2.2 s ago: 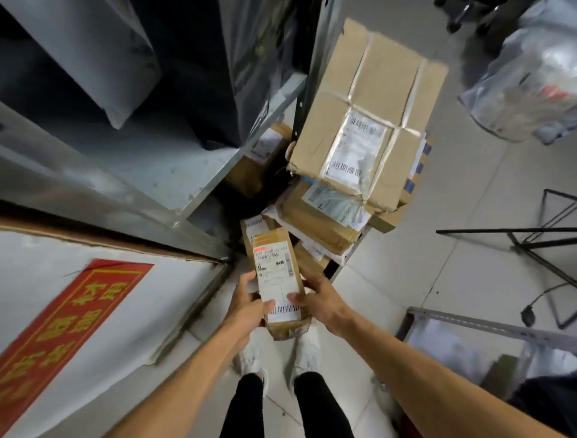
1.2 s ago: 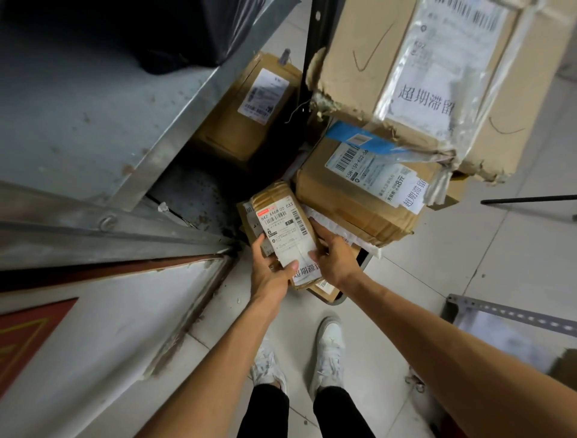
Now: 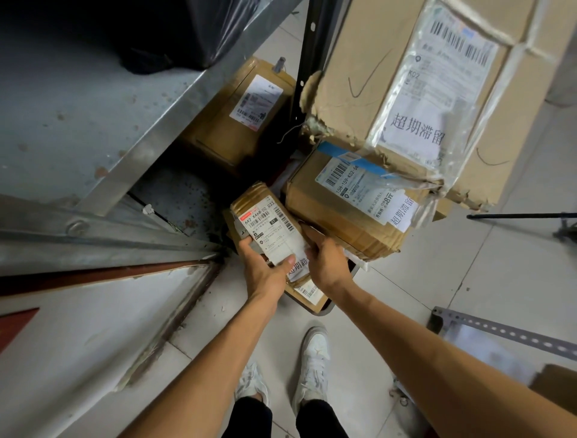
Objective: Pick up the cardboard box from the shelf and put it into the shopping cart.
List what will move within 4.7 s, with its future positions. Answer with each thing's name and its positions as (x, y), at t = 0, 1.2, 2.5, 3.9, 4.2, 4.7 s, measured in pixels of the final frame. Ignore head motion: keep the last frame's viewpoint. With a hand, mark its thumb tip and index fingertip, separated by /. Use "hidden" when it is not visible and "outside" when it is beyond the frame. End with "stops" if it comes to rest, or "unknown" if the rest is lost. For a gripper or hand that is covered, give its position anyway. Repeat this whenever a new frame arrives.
small brown cardboard box with white label: (273, 234) (262, 243) (261, 250) (270, 264) stops
left hand: (292, 263)/(259, 237) (276, 271)/(251, 252) (257, 261)/(244, 220) unknown
right hand: (310, 247)/(297, 226) (294, 257)/(292, 236) (290, 250)/(292, 216) unknown

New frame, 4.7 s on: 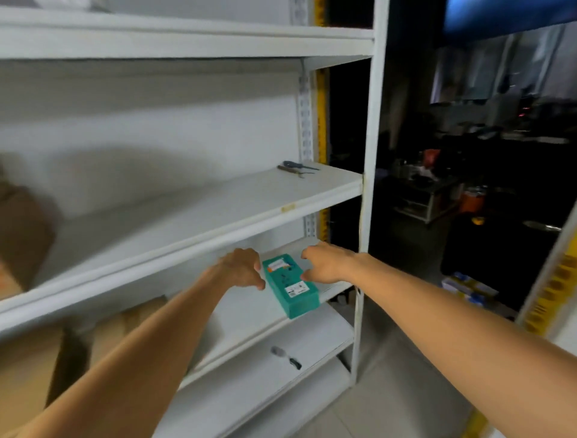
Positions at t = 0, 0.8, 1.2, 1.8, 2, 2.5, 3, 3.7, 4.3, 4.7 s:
slim teal cardboard box: (289, 284) (289, 284) (289, 284) (292, 279) (291, 279) (291, 261) (356, 279) hidden hidden hidden
left hand: (263, 285)/(258, 268) (287, 273)/(280, 261) (288, 280)/(281, 271) (289, 295)/(278, 286) (289, 295)/(278, 286) (288, 282)/(276, 265) (343, 301)/(348, 278) outside unknown
right hand: (301, 277)/(306, 262) (308, 264)/(306, 260) (311, 267)/(305, 259) (305, 294)/(304, 279) (305, 293)/(301, 280) (300, 284)/(302, 262) (354, 313)/(375, 287) unknown

